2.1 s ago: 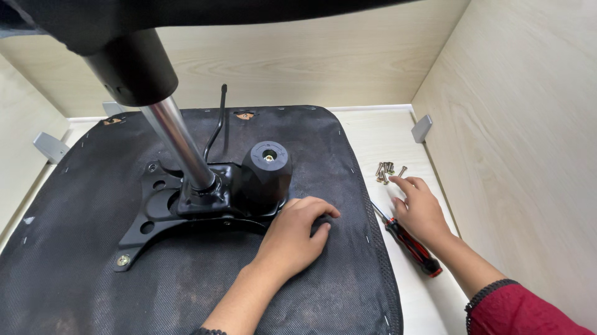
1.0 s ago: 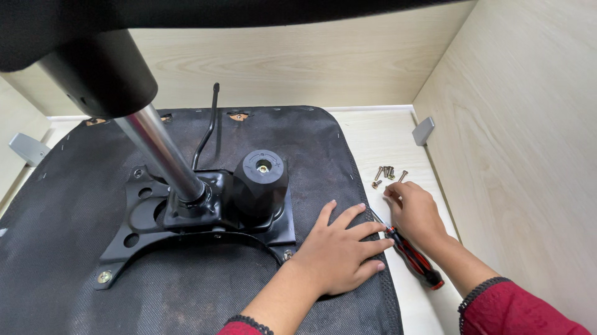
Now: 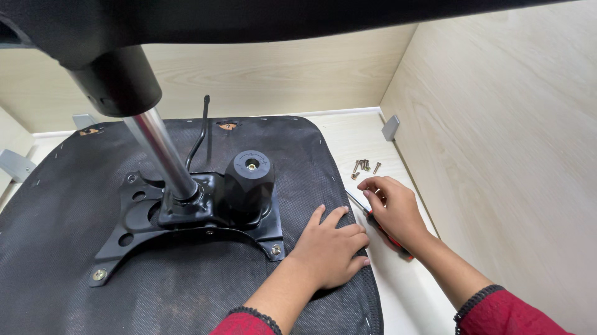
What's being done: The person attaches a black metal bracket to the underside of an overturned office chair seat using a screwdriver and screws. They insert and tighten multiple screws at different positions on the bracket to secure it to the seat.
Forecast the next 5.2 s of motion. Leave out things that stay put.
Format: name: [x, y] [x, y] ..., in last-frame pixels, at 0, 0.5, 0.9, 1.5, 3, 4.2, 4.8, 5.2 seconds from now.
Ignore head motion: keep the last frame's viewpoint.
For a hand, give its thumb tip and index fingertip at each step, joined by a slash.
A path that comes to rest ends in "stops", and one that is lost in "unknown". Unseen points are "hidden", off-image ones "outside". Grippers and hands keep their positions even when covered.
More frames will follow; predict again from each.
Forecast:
red and black screwdriver: [379, 227] [379, 227] hidden hidden hidden hidden [383, 234] [399, 230]
metal screw: hidden [356, 197] [338, 186] [313, 177] hidden hidden hidden hidden
left hand: [368, 262]/[363, 244] [367, 270]/[360, 251] [355, 271]/[360, 253] [299, 223]/[281, 193] [302, 229]/[293, 198] [305, 224]/[298, 195] [292, 232]/[289, 209] [274, 218]/[273, 217]
right hand: [367, 192]/[362, 186] [361, 196]/[358, 192] [346, 182]/[340, 182] [319, 175]/[313, 171] [269, 169]/[257, 160] [300, 180]/[295, 174] [388, 238]/[386, 213] [398, 224]/[396, 208]

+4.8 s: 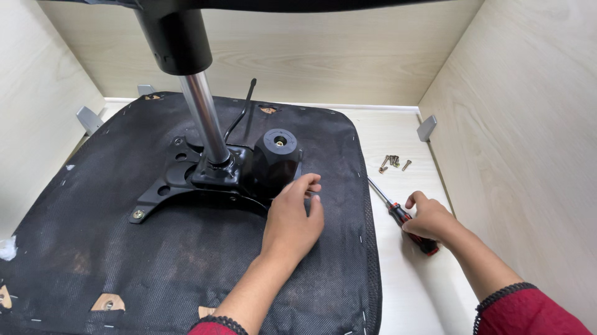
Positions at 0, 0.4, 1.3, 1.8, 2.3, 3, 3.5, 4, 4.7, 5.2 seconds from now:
red and black screwdriver: [401, 216] [416, 206] [374, 108] [393, 106] [386, 83] [343, 94] [342, 94] [337, 91] [328, 86] [325, 83]
left hand: [315, 199]/[315, 179] [301, 179]/[300, 180] [283, 106]/[285, 103] [294, 115]/[290, 116] [295, 118]/[294, 119] [292, 117]/[292, 121] [292, 116]/[294, 119] [299, 118]/[300, 116] [333, 95]/[323, 85] [334, 96]/[322, 87]
right hand: [408, 231]/[410, 207] [419, 216]/[421, 202] [402, 114]/[404, 106] [418, 99]/[427, 87] [405, 68]/[415, 59] [351, 85]/[358, 65] [350, 84]/[358, 64] [342, 80]/[349, 62] [332, 76]/[333, 61] [325, 84]/[331, 68]

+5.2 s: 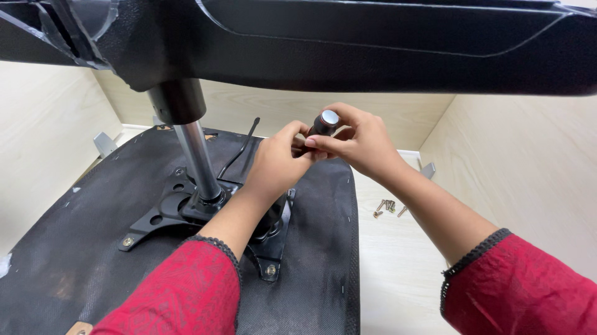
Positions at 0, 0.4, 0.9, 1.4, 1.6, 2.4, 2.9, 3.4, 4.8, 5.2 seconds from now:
left hand: [320, 152]/[311, 141] [316, 154]/[310, 145] [315, 145]/[309, 135] [305, 151]/[304, 141] [307, 151]/[305, 141] [313, 160]/[310, 143] [316, 161]/[311, 144] [307, 158]/[308, 136] [315, 148]/[312, 139] [310, 146]/[306, 135]
right hand: [311, 141]/[319, 126] [316, 139]/[311, 110] [315, 141]/[311, 103] [304, 140]/[300, 110] [305, 137]/[298, 105] [309, 165]/[305, 121] [305, 156]/[307, 132] [308, 144]/[318, 119] [300, 134]/[322, 125] [306, 134]/[308, 113]

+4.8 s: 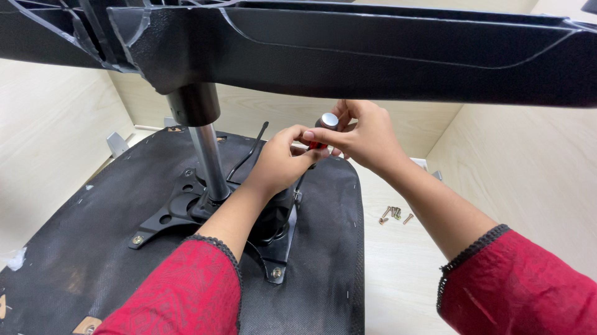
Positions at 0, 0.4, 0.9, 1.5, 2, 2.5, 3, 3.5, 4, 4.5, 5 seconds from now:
red and black screwdriver: [316, 146] [317, 143] [314, 143] [315, 139] [317, 145] [320, 148] [326, 144] [315, 140] [312, 135] stops
left hand: [324, 150]/[321, 141] [320, 148]/[316, 137] [315, 140]/[320, 129] [323, 143]/[315, 132] [326, 152]/[315, 143] [325, 147]/[318, 134] [332, 145]/[324, 140] [334, 143]/[313, 132] [317, 134]/[305, 129] [314, 135]/[301, 124] [322, 137]/[310, 132]
right hand: [310, 136]/[332, 128] [316, 137]/[319, 115] [319, 135]/[314, 112] [311, 130]/[321, 116] [326, 142]/[320, 115] [331, 141]/[323, 106] [324, 138]/[330, 113] [310, 126]/[317, 115] [314, 124]/[316, 101] [324, 123]/[310, 99] [320, 131]/[310, 97]

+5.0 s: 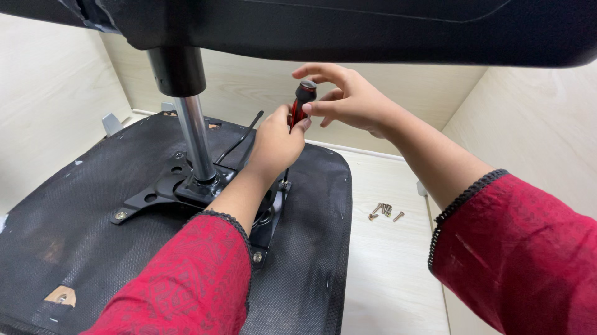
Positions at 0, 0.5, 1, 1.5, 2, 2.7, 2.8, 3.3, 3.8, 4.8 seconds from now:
left hand: [308, 119]/[298, 114] [310, 125]/[295, 122] [309, 128]/[296, 119] [310, 125]/[291, 116] [311, 131]/[294, 124] [311, 129]/[297, 122] [308, 126]/[295, 119] [308, 124]/[296, 109] [310, 128]/[295, 115] [316, 127]/[301, 112]
right hand: [304, 108]/[296, 75] [302, 110]/[293, 77] [302, 106]/[311, 83] [294, 107]/[300, 86] [300, 109]/[298, 86] [294, 108]/[308, 86] [300, 108]/[290, 75] [299, 101]/[303, 79] [294, 110]/[304, 92] [297, 104]/[301, 94]

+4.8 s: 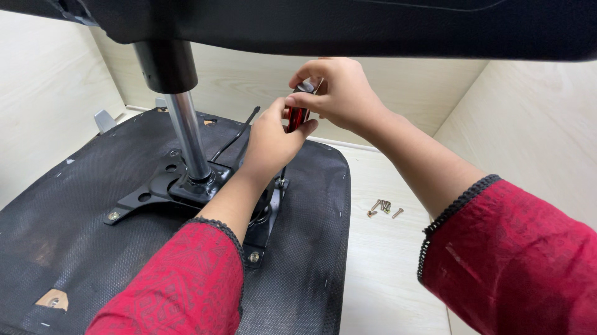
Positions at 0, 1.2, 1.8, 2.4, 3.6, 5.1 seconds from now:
left hand: [312, 123]/[297, 107] [313, 126]/[298, 104] [313, 126]/[298, 103] [311, 122]/[295, 103] [309, 119]/[296, 104] [299, 116]/[289, 96]
right hand: [293, 99]/[297, 88] [292, 103]/[311, 89] [297, 98]/[310, 86] [295, 102]/[305, 85] [297, 101]/[307, 88] [302, 102]/[300, 85]

